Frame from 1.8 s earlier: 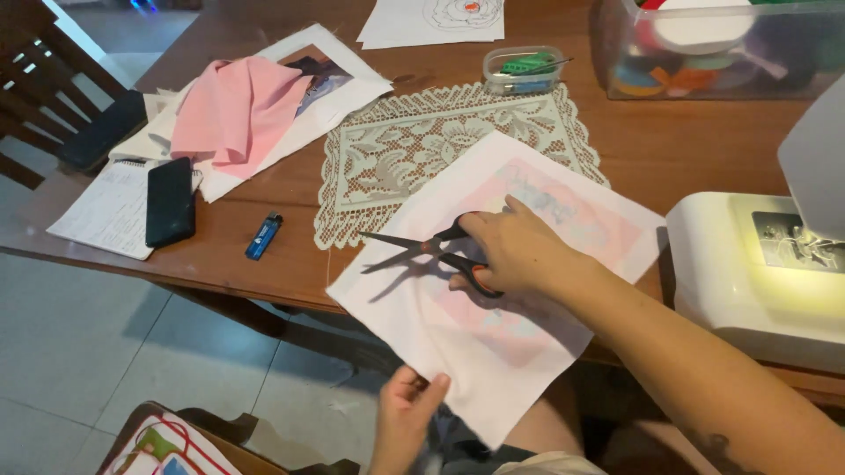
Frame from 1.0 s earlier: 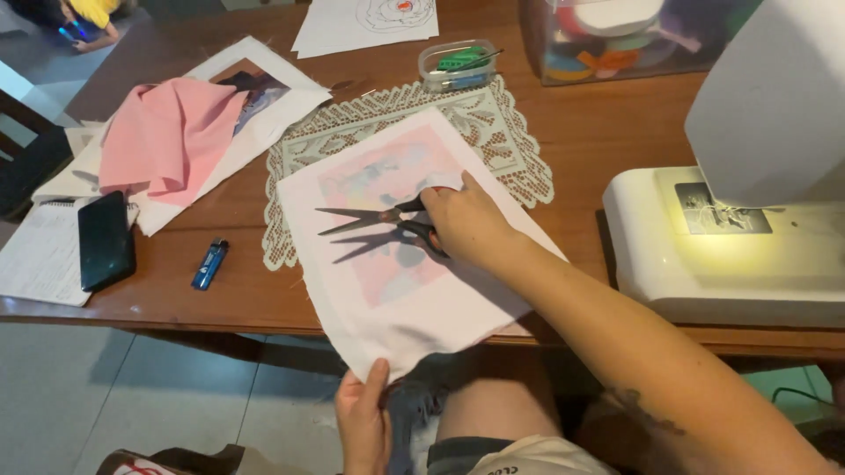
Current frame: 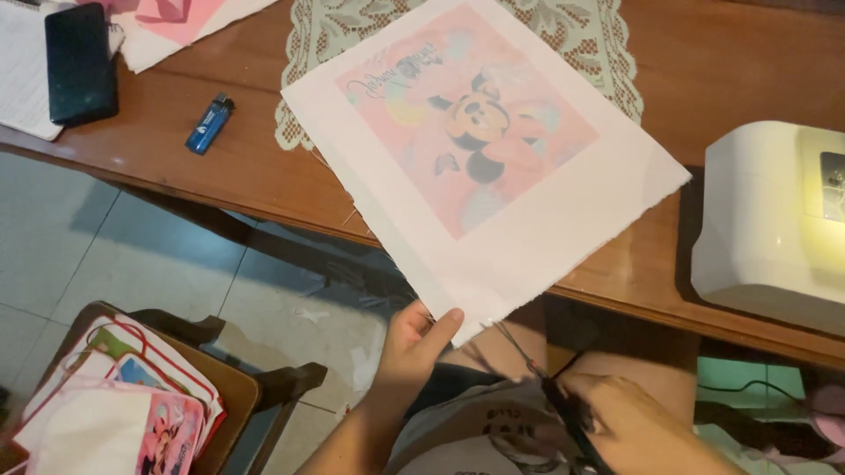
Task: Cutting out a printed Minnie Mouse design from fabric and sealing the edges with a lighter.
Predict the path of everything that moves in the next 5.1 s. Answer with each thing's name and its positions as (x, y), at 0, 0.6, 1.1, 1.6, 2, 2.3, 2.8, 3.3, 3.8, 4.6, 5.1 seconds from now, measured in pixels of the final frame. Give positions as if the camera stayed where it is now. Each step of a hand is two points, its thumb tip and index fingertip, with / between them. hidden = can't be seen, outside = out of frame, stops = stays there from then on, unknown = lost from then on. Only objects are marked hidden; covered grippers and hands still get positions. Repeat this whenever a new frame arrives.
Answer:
white fabric with pink Minnie Mouse print: (478, 152) (480, 155) (483, 158) (485, 166) (485, 168) (488, 173) (489, 177) (488, 184) (490, 186) (498, 196) (500, 201)
black and red handled scissors: (544, 383) (514, 376) (514, 377) (515, 377) (514, 375) (511, 371) (516, 376) (514, 371) (511, 366) (505, 362) (501, 358)
left hand: (459, 311)/(472, 293) (470, 320)/(479, 310) (473, 329)/(481, 326) (481, 344)/(466, 357) (484, 348)/(460, 366) (491, 355)/(496, 357) (473, 333)/(468, 343) (473, 339)/(475, 339) (481, 347)/(475, 353) (491, 364)/(493, 361) (494, 367)/(486, 376)
right hand: (562, 418)/(554, 415) (504, 424)/(540, 423) (508, 430)/(540, 431) (509, 430)/(535, 424) (511, 423)/(545, 428) (505, 420)/(529, 410) (510, 427)/(550, 427) (510, 418)/(534, 415) (510, 416)/(531, 404) (504, 420)/(516, 393) (502, 413)/(529, 400)

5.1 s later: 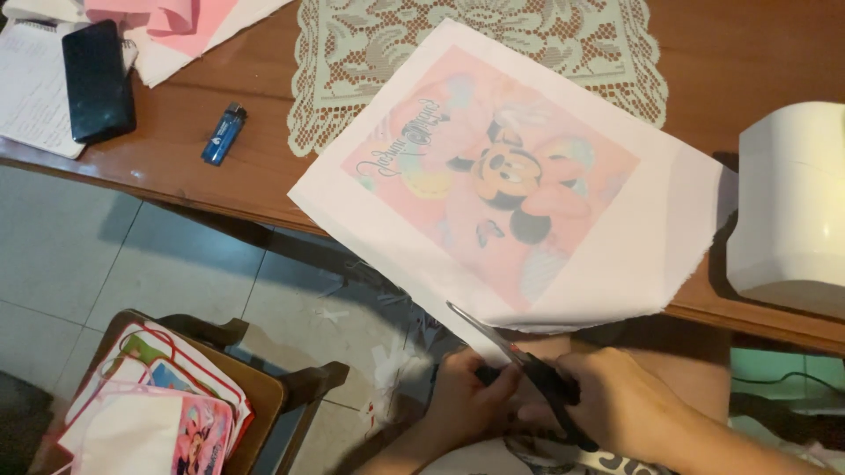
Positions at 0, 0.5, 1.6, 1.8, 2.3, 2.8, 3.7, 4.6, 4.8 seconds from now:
white fabric with pink Minnie Mouse print: (515, 198) (517, 204) (521, 211) (523, 214) (527, 218) (529, 219) (533, 224) stops
black and red handled scissors: (523, 360) (526, 360) (522, 359) (513, 353) (512, 351) (507, 351) (499, 348) (492, 342) (485, 338)
left hand: (516, 368)/(508, 377) (496, 349)/(492, 327) (471, 331)/(470, 335) (474, 334)/(471, 339) (478, 338)/(479, 340) (480, 342)/(479, 352) (449, 323)/(452, 317) (452, 327)/(453, 319) (457, 330)/(456, 325)
right hand: (526, 417)/(554, 402) (525, 412)/(574, 407) (522, 412)/(552, 395) (513, 410)/(522, 371) (511, 408)/(551, 384) (506, 405)/(541, 382) (500, 403)/(533, 375) (500, 393)/(554, 379) (489, 396)/(546, 375)

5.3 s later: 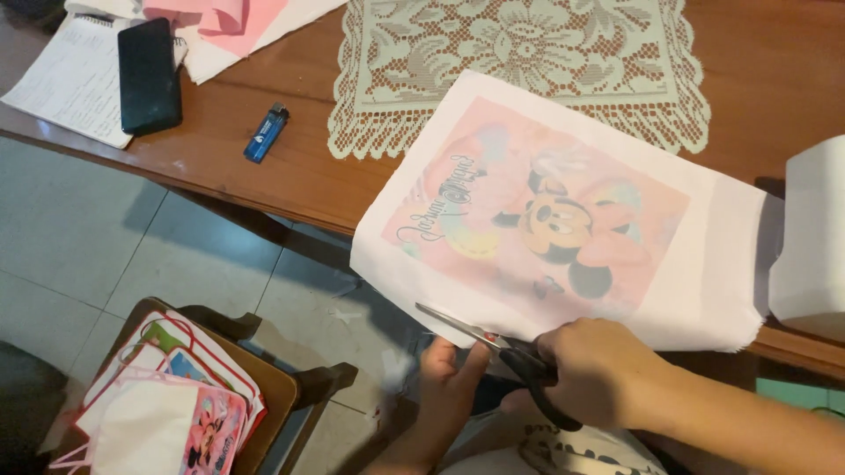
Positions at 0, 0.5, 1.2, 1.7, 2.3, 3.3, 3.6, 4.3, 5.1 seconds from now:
black and red handled scissors: (504, 348) (501, 342) (487, 333) (492, 336) (479, 334) (460, 326) (448, 320) (442, 315) (437, 308)
left hand: (483, 341)/(480, 346) (487, 335)/(491, 324) (488, 341)/(491, 338) (423, 314)/(425, 284) (426, 314)/(427, 289) (427, 315)/(435, 307) (431, 313)/(434, 299) (421, 311)/(424, 294) (378, 286)/(378, 266)
right hand: (506, 408)/(559, 391) (503, 400)/(542, 382) (488, 388)/(541, 371) (498, 387)/(547, 370) (487, 382)/(531, 373) (470, 368)/(516, 355) (452, 370)/(508, 355) (468, 347)/(500, 337) (441, 360)/(504, 335)

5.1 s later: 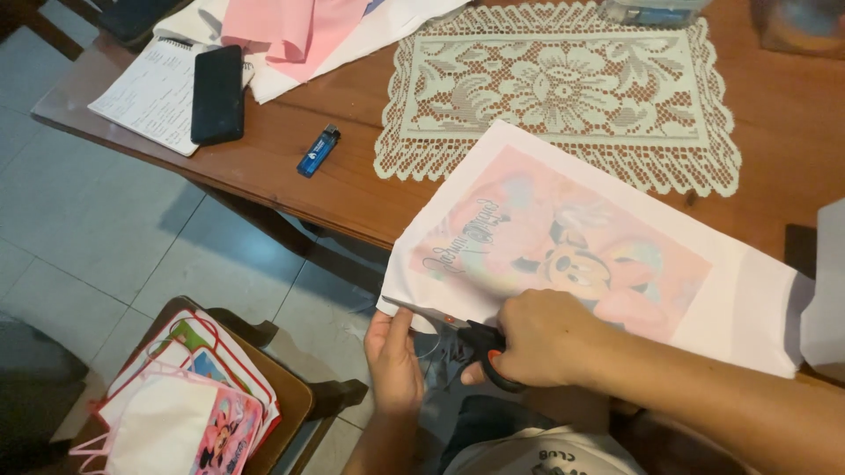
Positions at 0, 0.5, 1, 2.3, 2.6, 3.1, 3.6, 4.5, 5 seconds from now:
white fabric with pink Minnie Mouse print: (588, 278) (586, 280) (588, 280) (586, 276) (584, 278) (581, 276) (577, 273) (580, 260) (569, 216)
black and red handled scissors: (463, 329) (460, 326) (455, 326) (451, 322) (451, 322) (450, 320) (454, 325) (574, 236) (570, 127)
left hand: (407, 303)/(407, 284) (406, 303)/(407, 285) (409, 306)/(411, 289) (399, 306)/(402, 309) (401, 309)/(405, 304) (405, 315)/(407, 320) (414, 327)/(415, 333) (519, 294)/(515, 253) (523, 235)/(507, 190)
right hand: (465, 380)/(527, 360) (470, 366)/(519, 353) (472, 359)/(517, 347) (464, 365)/(516, 345) (453, 378)/(519, 349) (490, 341)/(514, 339) (479, 349)/(511, 334) (563, 293)/(588, 272) (589, 178)/(620, 154)

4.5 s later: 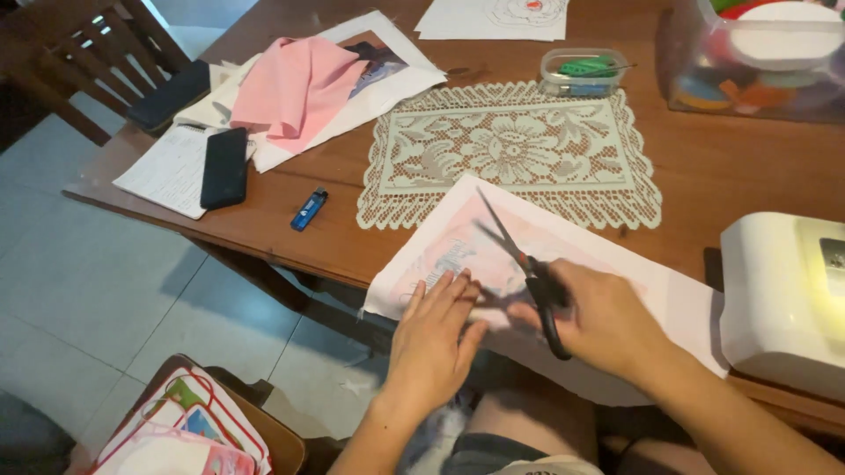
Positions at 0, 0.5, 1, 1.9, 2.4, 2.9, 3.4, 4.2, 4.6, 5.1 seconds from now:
white fabric with pink Minnie Mouse print: (539, 290) (531, 254) (527, 228) (534, 233) (534, 226) (543, 235) (546, 247) (557, 248) stops
black and red handled scissors: (527, 268) (520, 178) (582, 146) (721, 353) (631, 349) (537, 392) (442, 373) (461, 385) (447, 304) (483, 140)
left hand: (482, 320)/(478, 286) (485, 270)/(471, 233) (468, 252)/(466, 218) (369, 287)/(359, 258) (388, 286)/(384, 279) (396, 320)/(394, 320) (382, 340)/(381, 341) (347, 359)/(325, 325) (466, 313)/(485, 287) (485, 132)/(468, 148)
right hand: (521, 318)/(543, 299) (542, 220)/(566, 198) (563, 205)/(609, 188) (665, 410)/(668, 389) (596, 407)/(581, 367) (534, 441)/(535, 420) (434, 409)/(468, 409) (454, 424)/(486, 411) (484, 364)/(478, 321) (578, 296)/(600, 250)

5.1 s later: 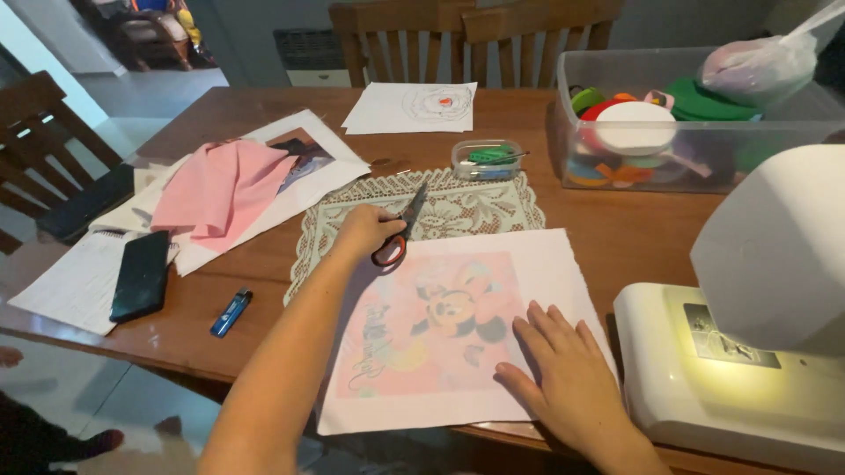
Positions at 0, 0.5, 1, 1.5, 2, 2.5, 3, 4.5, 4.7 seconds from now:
black and red handled scissors: (403, 227) (416, 211) stops
blue lighter: (231, 313) (231, 313) (231, 313) (232, 311) (323, 390) (597, 467) outside outside outside
left hand: (402, 220)/(388, 236) (397, 221)/(394, 221) (412, 288)/(387, 249) (240, 306)/(211, 293) (319, 404)/(323, 380) (380, 421)/(374, 379) (357, 412)/(354, 371) (266, 312)/(266, 301) (267, 311)/(269, 301)
right hand: (500, 374)/(515, 325) (492, 403)/(528, 334) (493, 420)/(515, 347) outside/(611, 470) outside (586, 472)/(577, 450) outside outside outside

